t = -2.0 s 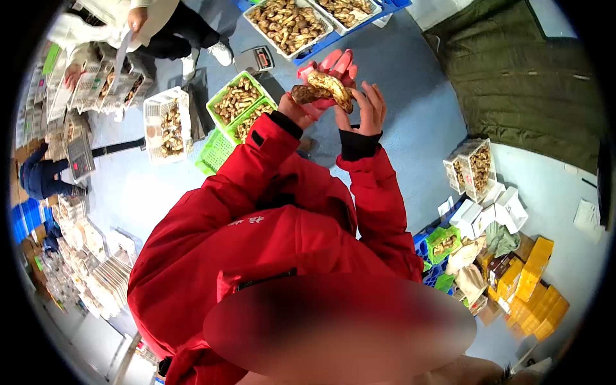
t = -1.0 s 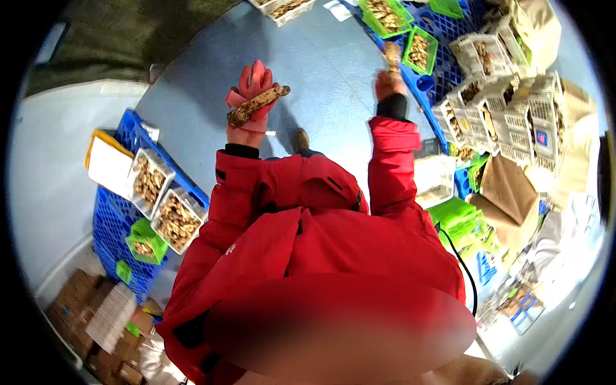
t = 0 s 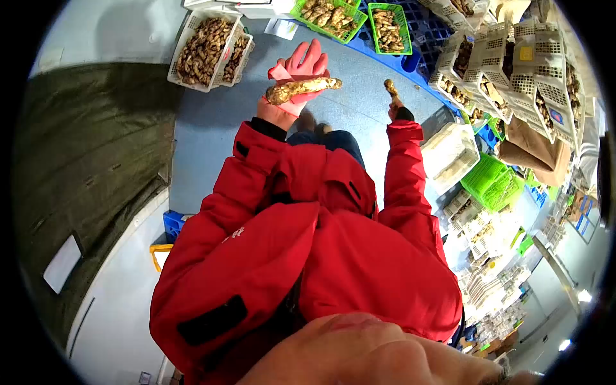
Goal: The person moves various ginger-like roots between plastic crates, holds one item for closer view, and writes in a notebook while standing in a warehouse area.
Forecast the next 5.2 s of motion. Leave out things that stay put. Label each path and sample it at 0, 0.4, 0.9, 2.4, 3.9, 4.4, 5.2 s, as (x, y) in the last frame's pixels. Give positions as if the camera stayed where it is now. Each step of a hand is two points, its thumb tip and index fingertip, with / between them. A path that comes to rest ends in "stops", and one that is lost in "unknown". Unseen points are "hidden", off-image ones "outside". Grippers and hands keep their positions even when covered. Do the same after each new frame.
short brown mushroom-like root: (391, 90) (389, 56) hidden hidden hidden hidden hidden
long brown mushroom-like root: (301, 89) (329, 29) outside (409, 65) (445, 282) (459, 293) (503, 277)
pink rubber glove: (299, 74) (332, 16) outside (428, 76) (478, 210) (496, 261) (509, 246)
left hand: (284, 61)/(306, 47) (317, 9)/(331, 6) outside (427, 53)/(429, 62) (473, 216)/(474, 213) (492, 263)/(496, 264) (508, 247)/(509, 245)
right hand: (400, 102)/(396, 104) (395, 60)/(393, 64) (403, 5)/(389, 10) (399, 71)/(398, 70) (441, 288)/(439, 285) (456, 299)/(454, 297) (501, 281)/(499, 281)

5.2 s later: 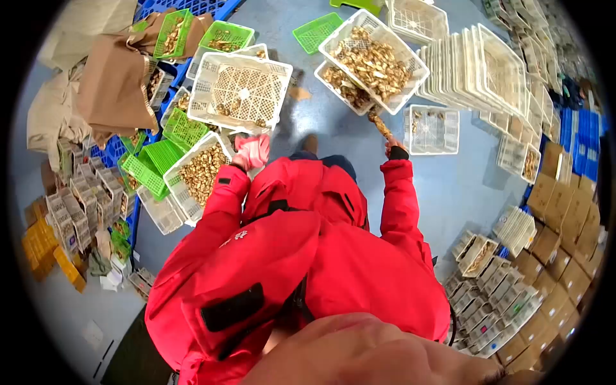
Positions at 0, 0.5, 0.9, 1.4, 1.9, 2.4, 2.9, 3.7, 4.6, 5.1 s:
long brown mushroom-like root: (380, 126) (375, 78) hidden hidden hidden hidden hidden hidden hidden hidden
pink rubber glove: (252, 150) (260, 150) (273, 142) (275, 126) (251, 215) (268, 268) (245, 294) (220, 311) (184, 309) (148, 312)
left hand: (252, 155)/(250, 149) (263, 148)/(261, 142) (274, 151)/(270, 145) (259, 128)/(262, 120) (256, 204)/(247, 200) (271, 252)/(262, 258) (238, 292)/(235, 285) (227, 316)/(226, 312) (188, 312)/(188, 309) (150, 315)/(150, 312)
right hand: (390, 135)/(387, 140) (380, 80)/(378, 86) (380, 82)/(378, 89) (303, 98)/(298, 99) (260, 219)/(267, 214) (264, 279)/(263, 279) (246, 291)/(242, 292) (218, 322)/(219, 319) (176, 317)/(179, 315) (151, 313)/(149, 312)

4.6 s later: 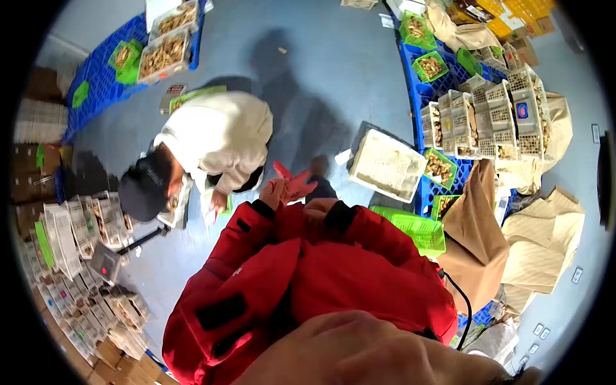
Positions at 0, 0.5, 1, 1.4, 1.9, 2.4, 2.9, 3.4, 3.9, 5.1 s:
pink rubber glove: (294, 184) (354, 55) outside outside outside outside outside outside outside outside
left hand: (282, 184)/(286, 188) (348, 61)/(349, 61) outside outside outside outside outside outside outside outside
right hand: (307, 213)/(304, 215) (348, 68)/(351, 57) outside outside outside outside/(413, 1) outside outside (416, 2)/(411, 1) outside

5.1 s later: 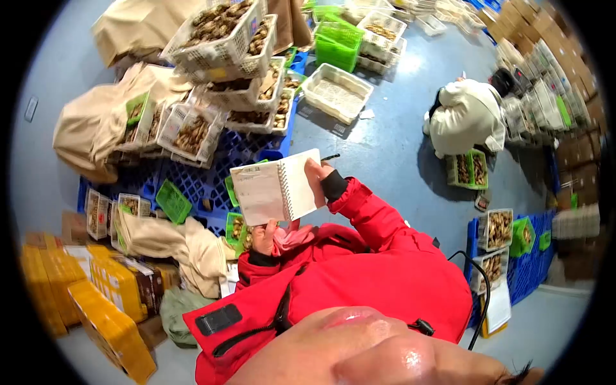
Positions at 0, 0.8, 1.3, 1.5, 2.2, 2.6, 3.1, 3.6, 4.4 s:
pink rubber glove: (292, 238) (311, 223) (311, 222) (311, 222) (309, 215) (308, 216) (308, 217) (307, 217) hidden
white spiral notebook: (279, 188) (303, 176) (302, 176) (302, 177) (295, 172) stops
clear pen with black ends: (325, 160) (361, 167) (359, 166) (358, 167) (352, 163) (351, 163) (351, 166) (352, 165) (280, 168)
left hand: (272, 221)/(275, 215) (306, 202)/(315, 199) (307, 201)/(311, 205) (306, 200)/(311, 202) (301, 196)/(305, 199) (303, 196)/(304, 194) (302, 199)/(303, 195) (297, 198)/(299, 193) (296, 181)/(299, 173)
right hand: (308, 160)/(308, 166) (342, 161)/(334, 169) (341, 161)/(332, 169) (341, 160)/(331, 169) (336, 156)/(324, 158) (337, 154)/(326, 158) (337, 156)/(324, 160) (338, 158)/(345, 153) (267, 172)/(279, 148)

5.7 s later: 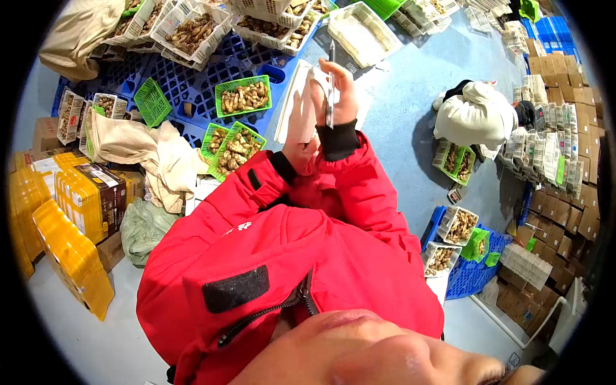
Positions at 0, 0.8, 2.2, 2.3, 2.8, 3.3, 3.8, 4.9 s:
white spiral notebook: (303, 106) (315, 111) (315, 112) (316, 113) (317, 112) (317, 110) (319, 113) (287, 169)
clear pen with black ends: (331, 85) (354, 81) (388, 117) (385, 126) (385, 130) (371, 122) (375, 135) (359, 167)
left hand: (323, 127)/(311, 99) (321, 142)/(317, 118) (314, 144)/(315, 135) (316, 144)/(318, 135) (317, 145)/(322, 131) (316, 139)/(318, 139) (320, 150)/(324, 138) (302, 125)/(314, 139)
right hand: (314, 84)/(327, 66) (332, 73)/(348, 61) (376, 109)/(385, 102) (377, 115)/(380, 110) (363, 122)/(387, 113) (352, 119)/(372, 108) (358, 125)/(368, 115) (377, 173)/(356, 153)

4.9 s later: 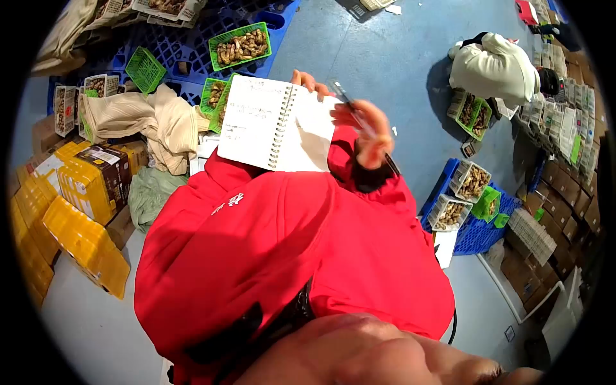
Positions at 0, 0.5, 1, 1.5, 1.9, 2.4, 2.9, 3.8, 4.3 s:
white spiral notebook: (280, 126) (278, 133) (282, 130) (284, 131) (284, 130) (285, 131) (285, 131) (279, 140) (290, 209)
clear pen with black ends: (364, 125) (353, 123) (344, 142) (355, 141) (358, 141) (359, 141) (360, 141) (375, 124) (345, 123)
left hand: (294, 73)/(309, 89) (293, 83)/(305, 97) (292, 87)/(303, 99) (292, 87)/(304, 96) (290, 88)/(306, 93) (290, 88)/(306, 93) (293, 88)/(308, 95) (282, 93)/(298, 102) (269, 182)/(277, 168)
right hand: (387, 134)/(361, 107) (377, 113)/(344, 113) (327, 126)/(326, 117) (332, 118)/(330, 120) (333, 119)/(331, 123) (334, 118)/(332, 123) (334, 119)/(332, 124) (347, 105)/(336, 111) (305, 150)/(304, 154)

